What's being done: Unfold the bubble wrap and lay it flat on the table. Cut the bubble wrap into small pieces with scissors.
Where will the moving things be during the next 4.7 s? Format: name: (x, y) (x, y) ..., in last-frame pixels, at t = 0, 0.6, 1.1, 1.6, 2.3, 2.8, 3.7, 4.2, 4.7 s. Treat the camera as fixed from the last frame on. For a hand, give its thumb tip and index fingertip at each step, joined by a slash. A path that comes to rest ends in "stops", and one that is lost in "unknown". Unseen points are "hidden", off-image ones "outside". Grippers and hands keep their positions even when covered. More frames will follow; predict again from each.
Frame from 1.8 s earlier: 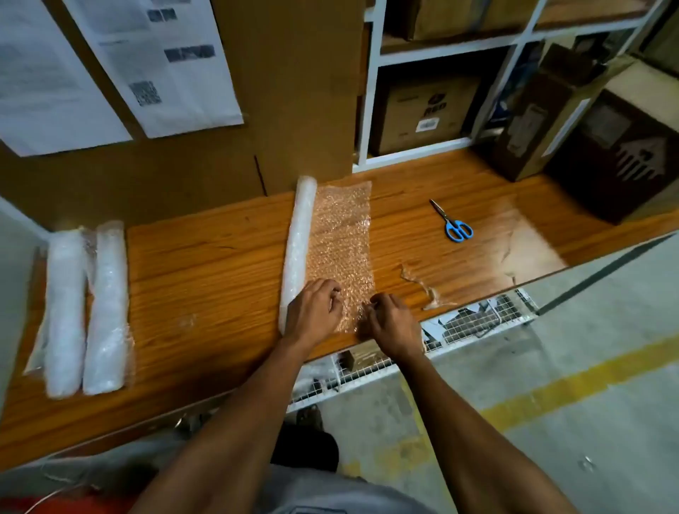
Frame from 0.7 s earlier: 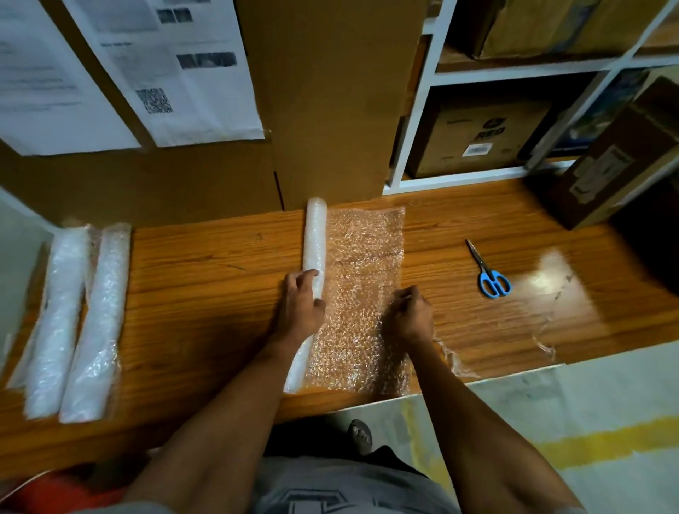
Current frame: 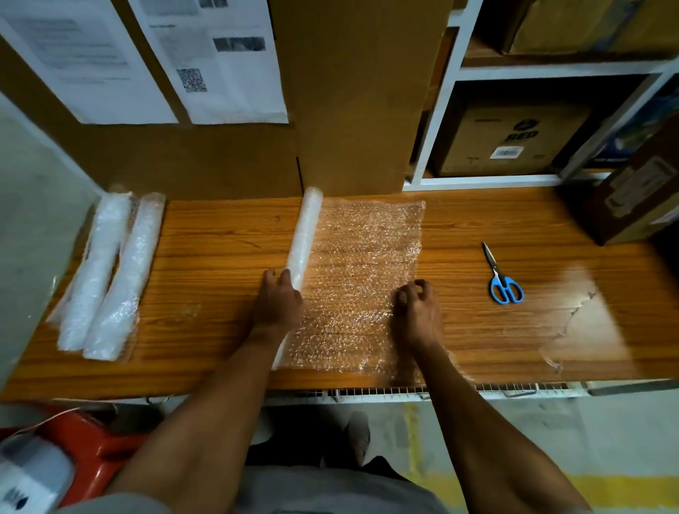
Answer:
bubble wrap roll with loose sheet: (298, 271) (270, 269) stops
blue-handled scissors: (500, 278) (500, 278) (500, 278) (500, 278) (488, 270) (431, 252) (389, 257) (353, 271) (308, 324)
left hand: (296, 294)/(287, 273) (277, 301)/(264, 275) (311, 315)/(311, 287) (408, 300)/(415, 280) (435, 270)/(439, 257) (412, 251)/(424, 254) (393, 275)/(403, 277) (360, 287)/(367, 290) (317, 342)/(318, 340)
right hand: (399, 313)/(405, 290) (367, 311)/(386, 287) (361, 316)/(377, 294) (451, 304)/(462, 290) (484, 256)/(476, 260) (438, 234)/(426, 229) (390, 232)/(375, 220) (373, 292)/(375, 281) (326, 367)/(333, 346)

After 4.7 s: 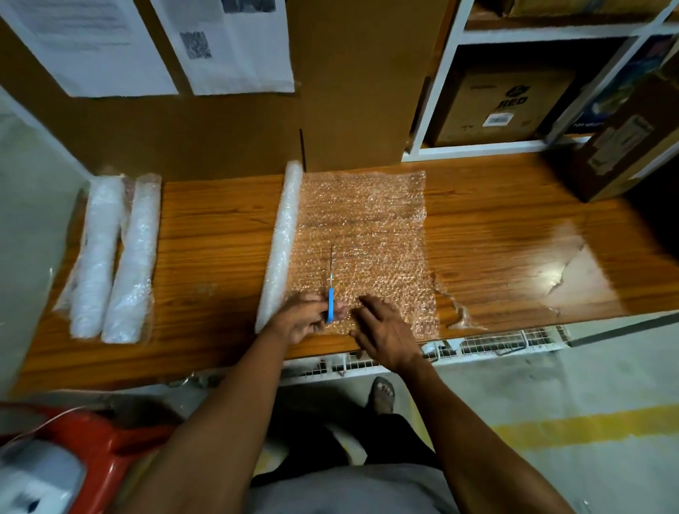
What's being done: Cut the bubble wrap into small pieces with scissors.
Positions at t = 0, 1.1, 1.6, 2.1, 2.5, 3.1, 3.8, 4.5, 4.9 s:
blue-handled scissors: (331, 290) (337, 371) (339, 371) (333, 373) (345, 360) (347, 356) (350, 350) (352, 342) (352, 329)
left hand: (343, 306)/(341, 305) (344, 375)/(349, 387) (348, 376)/(349, 395) (344, 378)/(344, 400) (355, 364)/(355, 376) (355, 366)/(358, 375) (356, 357)/(358, 365) (356, 354)/(359, 357) (358, 335)/(360, 339)
right hand: (352, 330)/(355, 310) (365, 319)/(366, 314) (361, 321)/(362, 311) (359, 319)/(358, 312) (359, 316)/(362, 306) (355, 324)/(370, 290) (357, 326)/(370, 291) (366, 312)/(372, 283) (365, 314)/(372, 283)

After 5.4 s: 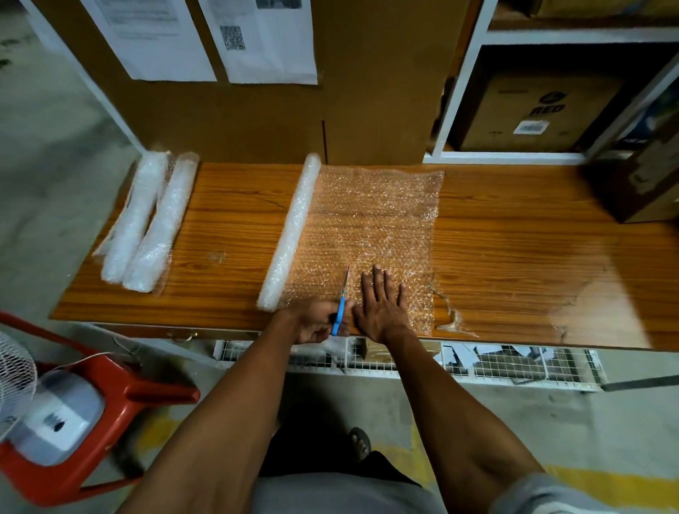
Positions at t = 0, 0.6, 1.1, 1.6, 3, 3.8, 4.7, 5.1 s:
blue-handled scissors: (343, 302) (339, 293) (343, 283) (347, 271) (352, 256) (354, 244) (357, 233) (356, 229)
left hand: (349, 303)/(352, 312) (344, 301)/(343, 309) (349, 291)/(347, 298) (356, 271)/(351, 288) (361, 264)/(359, 269) (360, 247)/(361, 256) (366, 232)/(364, 249) (362, 237)/(364, 241)
right hand: (353, 300)/(367, 273) (361, 284)/(376, 259) (361, 284)/(377, 260) (360, 284)/(376, 261) (362, 269)/(375, 245) (369, 253)/(378, 230) (371, 236)/(377, 214) (370, 235)/(378, 214)

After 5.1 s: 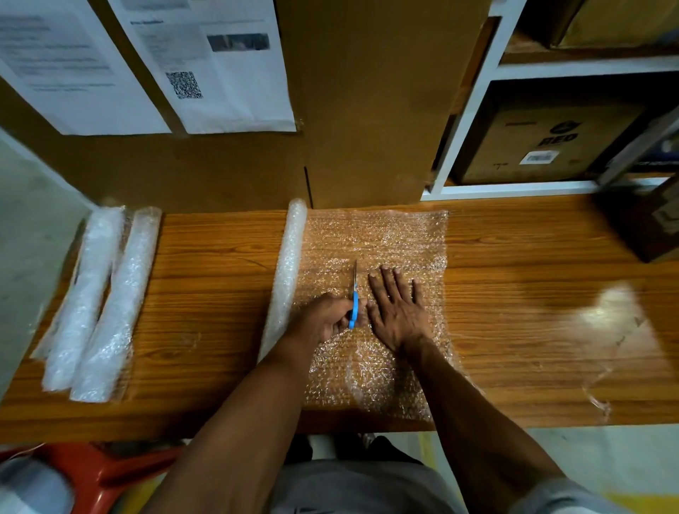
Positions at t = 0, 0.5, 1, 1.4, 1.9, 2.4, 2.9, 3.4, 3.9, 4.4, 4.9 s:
blue-handled scissors: (354, 297) (356, 292) (356, 281) (358, 282) (360, 268) (359, 266) (359, 268) (364, 251) (363, 250) (361, 238) (360, 235)
left hand: (362, 306)/(365, 311) (367, 289)/(365, 309) (364, 286)/(368, 293) (368, 286)/(366, 300) (373, 263)/(371, 279) (370, 270)/(368, 277) (368, 269)/(365, 284) (377, 245)/(370, 267) (372, 249)/(371, 264) (373, 228)/(371, 255) (369, 234)/(368, 251)
right hand: (371, 302)/(378, 273) (374, 284)/(382, 258) (372, 286)/(382, 258) (375, 270)/(383, 247) (374, 271)/(381, 246) (372, 271)/(382, 244) (372, 249)/(378, 227) stops

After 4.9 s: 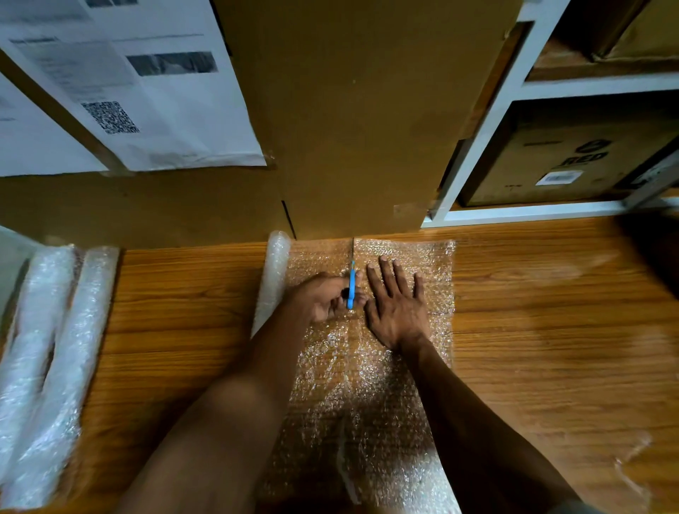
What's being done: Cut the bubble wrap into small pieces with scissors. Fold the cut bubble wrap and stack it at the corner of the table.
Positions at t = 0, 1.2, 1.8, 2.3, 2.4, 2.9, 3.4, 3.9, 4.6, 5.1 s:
blue-handled scissors: (351, 276) (317, 320) (315, 345) (313, 350) stops
cut piece of bubble wrap: (404, 366) (404, 366) (404, 366) (404, 366) (404, 366) (405, 368) (408, 364) (427, 371) (444, 353) (440, 353)
left hand: (362, 279)/(361, 296) (301, 335)/(298, 331) (295, 345)/(293, 332) (358, 363)/(368, 344) (361, 371)/(374, 340) (372, 373)/(381, 357) (371, 364)/(381, 359) (392, 329)/(395, 316) (401, 290)/(402, 300) (394, 303)/(388, 290)

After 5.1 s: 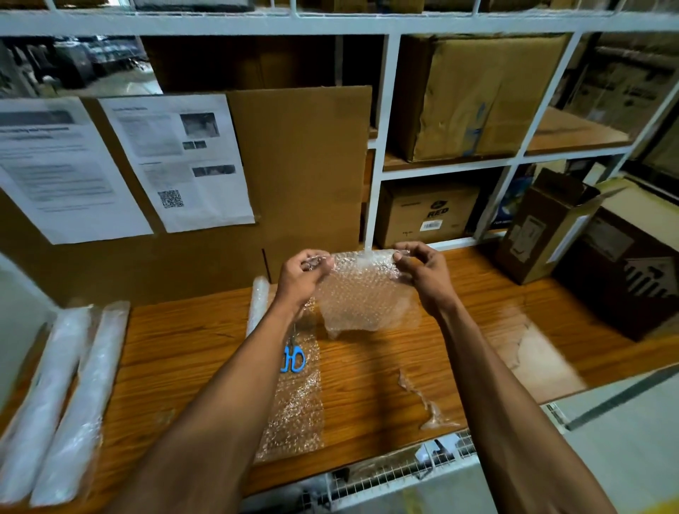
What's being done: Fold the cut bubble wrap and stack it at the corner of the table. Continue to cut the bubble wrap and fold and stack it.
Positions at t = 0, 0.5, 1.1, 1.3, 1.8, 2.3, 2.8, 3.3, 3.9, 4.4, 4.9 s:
cut piece of bubble wrap: (364, 291) (362, 304) (427, 287) (450, 284) (464, 276) (453, 278) stops
left hand: (333, 259)/(330, 257) (335, 268)/(333, 266) (413, 268)/(386, 273) (438, 279)/(410, 270) (448, 273)/(425, 262) (438, 284)/(421, 267) (445, 271)/(439, 250) (444, 270)/(428, 254) (441, 287)/(429, 277) (352, 331)/(355, 323) (292, 361)/(280, 355)
right hand: (395, 256)/(395, 249) (401, 270)/(402, 261) (452, 270)/(458, 273) (476, 265)/(481, 265) (492, 262)/(491, 265) (485, 277)/(488, 267) (460, 269)/(457, 253) (458, 264)/(459, 252) (458, 284)/(455, 273) (388, 336)/(390, 335) (300, 368)/(321, 358)

